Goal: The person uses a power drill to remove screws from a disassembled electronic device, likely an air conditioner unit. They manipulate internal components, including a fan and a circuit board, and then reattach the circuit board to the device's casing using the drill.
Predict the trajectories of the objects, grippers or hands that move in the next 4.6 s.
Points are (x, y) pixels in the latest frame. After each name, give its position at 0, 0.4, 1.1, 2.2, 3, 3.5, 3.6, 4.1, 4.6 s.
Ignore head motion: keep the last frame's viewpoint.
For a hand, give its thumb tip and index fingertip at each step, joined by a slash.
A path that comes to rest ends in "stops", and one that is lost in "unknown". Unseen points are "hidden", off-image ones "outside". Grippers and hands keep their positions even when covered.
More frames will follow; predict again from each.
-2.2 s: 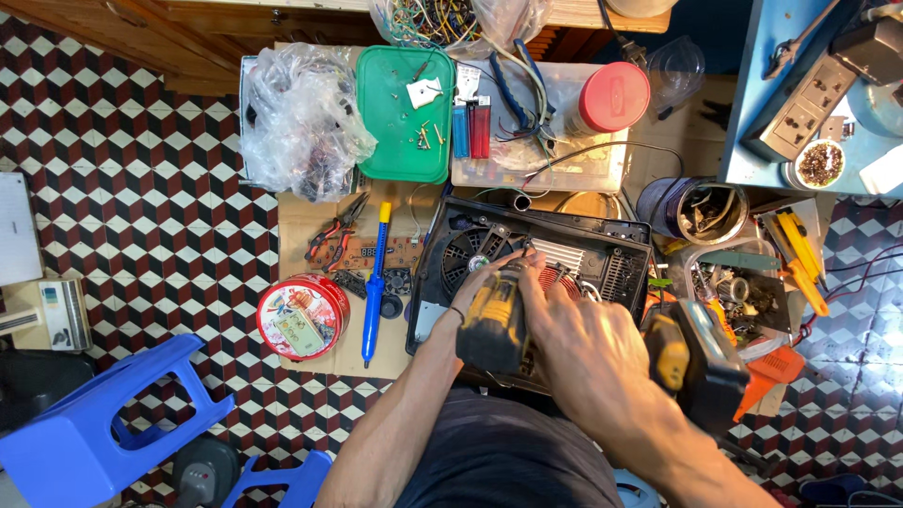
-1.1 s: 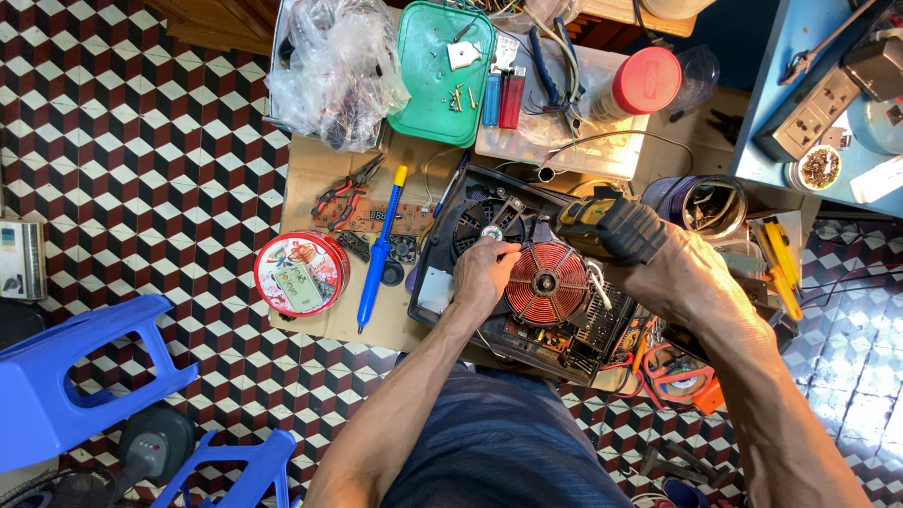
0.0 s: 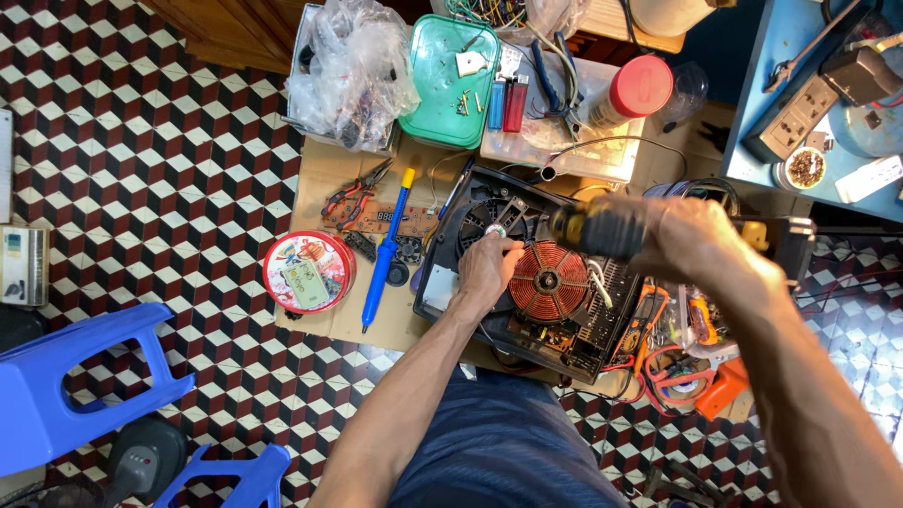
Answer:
yellow and black cordless drill: (610, 229) (699, 260) (776, 348) (745, 297) stops
left hand: (521, 252)/(517, 242) (506, 243)/(507, 235) (483, 292)/(481, 299) (489, 304)/(486, 293) (496, 313)/(489, 300) (518, 323)/(521, 312) (517, 318)/(519, 309) (521, 318)/(518, 309) (529, 313)/(527, 306)
right hand: (629, 254)/(599, 196) (678, 299)/(698, 255) (742, 341)/(748, 323) (566, 350)/(562, 342) (523, 323)/(516, 324) (538, 322)/(525, 318) (539, 325)/(524, 318) (584, 338)/(576, 333) (591, 343)/(581, 337)

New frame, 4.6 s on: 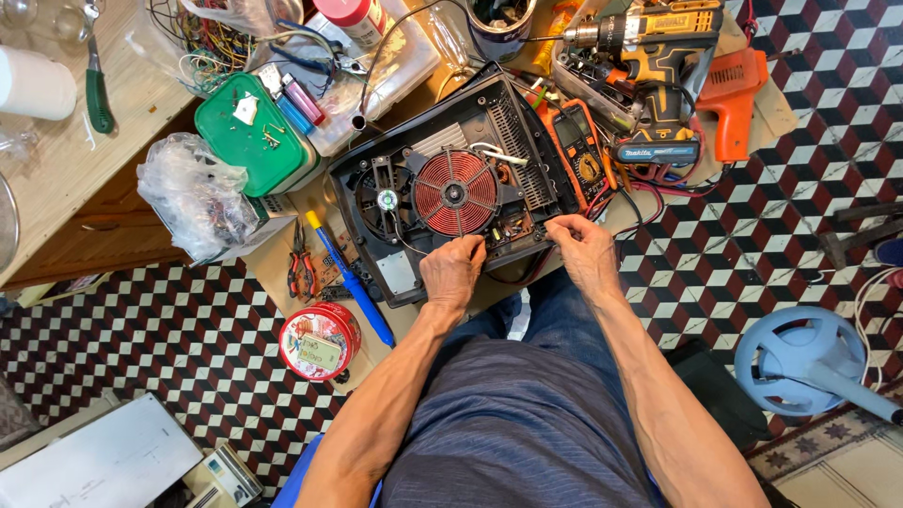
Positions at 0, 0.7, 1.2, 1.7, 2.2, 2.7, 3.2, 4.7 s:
red and black pliers: (301, 262) (301, 262) (301, 262) (301, 262) (301, 262) (301, 262) (301, 262) (331, 253)
left hand: (484, 245)/(478, 240) (478, 246)/(474, 243) (480, 243)/(474, 241) (480, 243)/(474, 245) (478, 250)/(477, 250) (466, 267)/(467, 249) (495, 262)/(492, 248) (357, 262)/(352, 267)
right hand: (550, 224)/(546, 226) (542, 227)/(537, 229) (543, 226)/(538, 227) (545, 227)/(540, 228) (541, 233)/(537, 235) (534, 231)/(531, 227) (517, 258)/(517, 244) (391, 303)/(394, 294)

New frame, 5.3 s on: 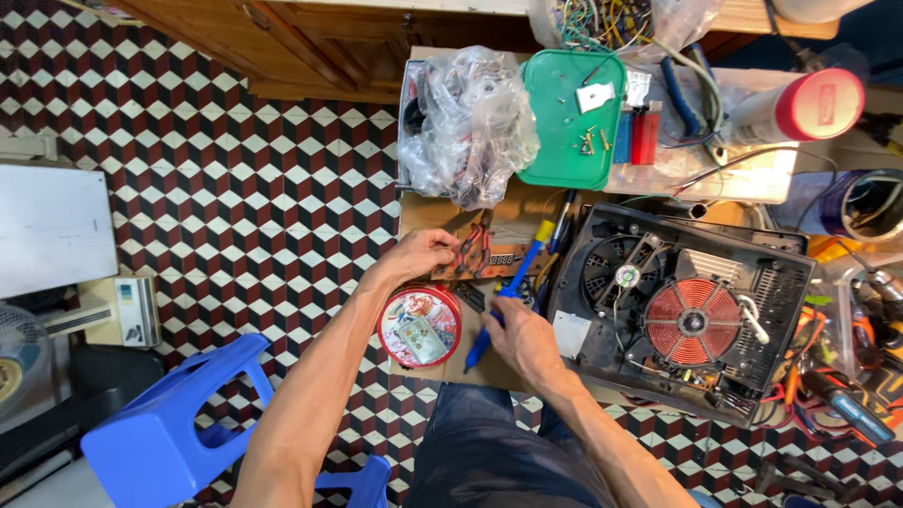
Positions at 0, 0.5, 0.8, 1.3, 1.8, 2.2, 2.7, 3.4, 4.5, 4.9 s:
appliance base with fan and copper coil: (681, 313) (681, 313) (681, 313) (681, 313) (622, 295) (645, 269) (664, 272) outside (748, 300) (730, 233)
black appliance cover panel: hidden hidden hidden hidden hidden hidden hidden (665, 282) (494, 369) (611, 350)
long circuit board with white cable: (494, 260) (490, 288) (503, 342) (738, 377) (544, 422) (545, 378) (576, 376) (600, 355) (441, 507) (534, 465)
blue desoldering pump: (508, 296) (486, 300) (493, 309) stops
left hand: (452, 258)/(460, 249) (471, 286)/(474, 276) (465, 289)/(478, 293) (602, 297)/(623, 266) (471, 390)/(490, 363) (507, 345)/(515, 334) (546, 345)/(556, 345) (600, 328)/(596, 343) (451, 477)/(466, 480) (547, 443)/(557, 442)
right hand: (484, 317)/(494, 302) (488, 312)/(497, 301) (535, 299)/(511, 295) (727, 381)/(706, 362) (735, 330)/(743, 319) (721, 314)/(713, 304) (747, 326)/(744, 315) outside (799, 339)/(797, 333) (730, 302)/(719, 293)

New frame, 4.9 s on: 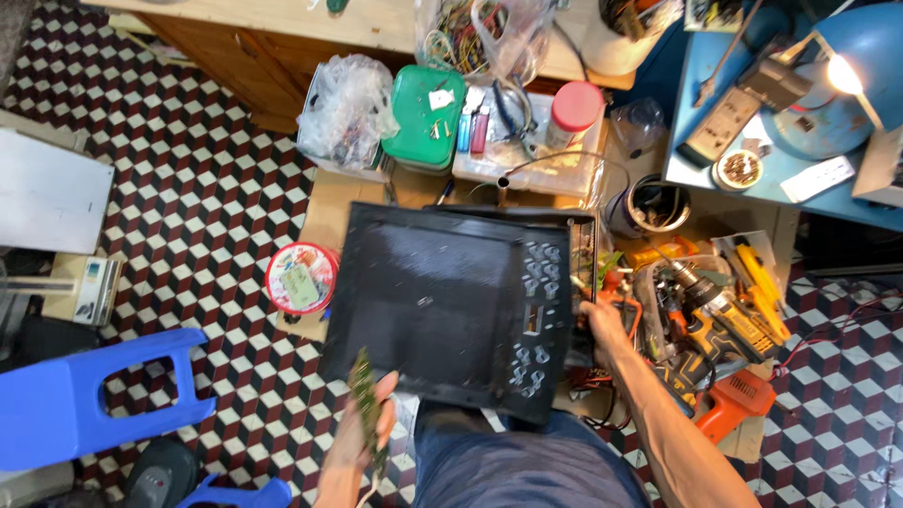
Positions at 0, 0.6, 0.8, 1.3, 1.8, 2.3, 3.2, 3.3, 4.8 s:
appliance base with fan and copper coil: (576, 247) (410, 211) stops
black appliance cover panel: (449, 310) (519, 276) (522, 276) (492, 249) stops
long circuit board with white cable: (367, 409) (457, 341) (470, 356) (429, 324) (446, 282) (532, 299) (518, 278) (508, 277) (548, 286)
left hand: (378, 384)/(389, 388) (465, 325)/(472, 346) (465, 330)/(472, 363) (414, 286)/(427, 303) (431, 253)/(440, 263) (510, 249)/(511, 244) (538, 224)/(536, 228) (639, 327)/(647, 326) (519, 281)/(529, 277)
right hand: (577, 308)/(571, 302) (620, 281)/(609, 284) (619, 279)/(613, 280) (513, 229)/(525, 221) (517, 227)/(525, 229) (535, 307)/(541, 304) (516, 345)/(516, 338) (514, 350)/(516, 342) (547, 355)/(535, 333)

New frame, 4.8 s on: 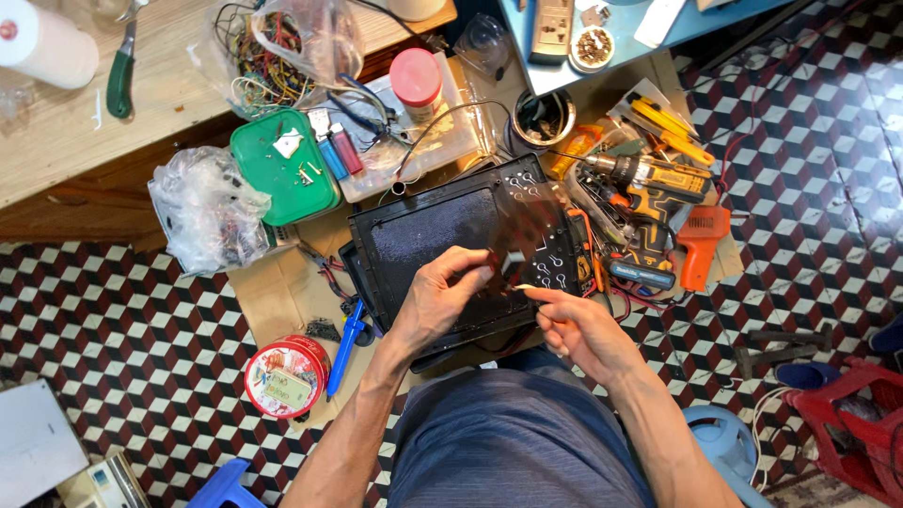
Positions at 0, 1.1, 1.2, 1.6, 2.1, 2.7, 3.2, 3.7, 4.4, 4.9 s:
long circuit board with white cable: (515, 251) (536, 308) (533, 305) (500, 285) (528, 240) (528, 236) (530, 236) (536, 248) stops
left hand: (486, 273)/(492, 259) (525, 293)/(528, 275) (526, 281)/(528, 259) (532, 291)/(542, 292) (521, 257)/(492, 228) (525, 246)/(505, 214) (526, 247)/(505, 214) (522, 255)/(515, 235) (520, 250)/(516, 239) (519, 248)/(517, 239)
right hand: (552, 312)/(530, 296) (622, 304)/(613, 292) (616, 327)/(604, 309) (551, 327)/(543, 314) (555, 288)/(553, 285) (558, 282)/(557, 278) (558, 284)/(559, 278) (567, 298)/(561, 294) (563, 294)/(559, 290) (562, 291)/(563, 285)

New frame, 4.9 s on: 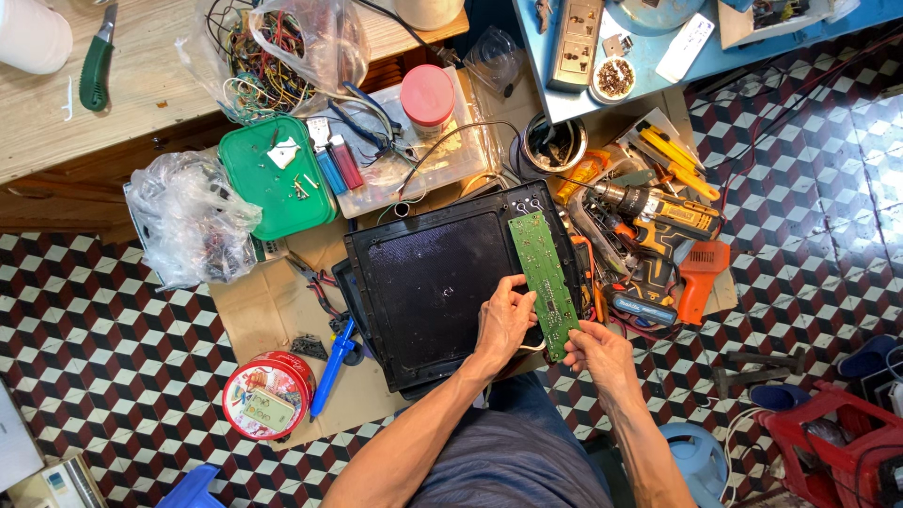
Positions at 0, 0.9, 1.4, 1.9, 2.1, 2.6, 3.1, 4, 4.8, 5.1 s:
yellow and black cordless drill: (669, 222) (669, 222) (669, 222) (669, 222) (669, 222) (669, 222) (669, 222) (669, 222) (711, 225) (872, 286)
long circuit board with white cable: (545, 285) (546, 276) (545, 268) (544, 261) (544, 261) (544, 260) (539, 260) (531, 241) stops
left hand: (534, 293)/(530, 280) (530, 274)/(531, 275) (530, 270)/(531, 273) (528, 264)/(530, 268) (528, 263)/(529, 268) (530, 262)/(527, 273) (528, 262)/(522, 279) (519, 328)/(520, 325) (550, 300)/(551, 294) (554, 258)/(559, 257)
right hand: (573, 333)/(572, 323) (574, 320)/(573, 310) (573, 315)/(574, 305) (571, 314)/(574, 299) (570, 318)/(577, 299) (570, 321)/(577, 303) (571, 323)/(574, 309) (564, 327)/(556, 308) (688, 266)/(689, 259) (805, 322)/(801, 294)

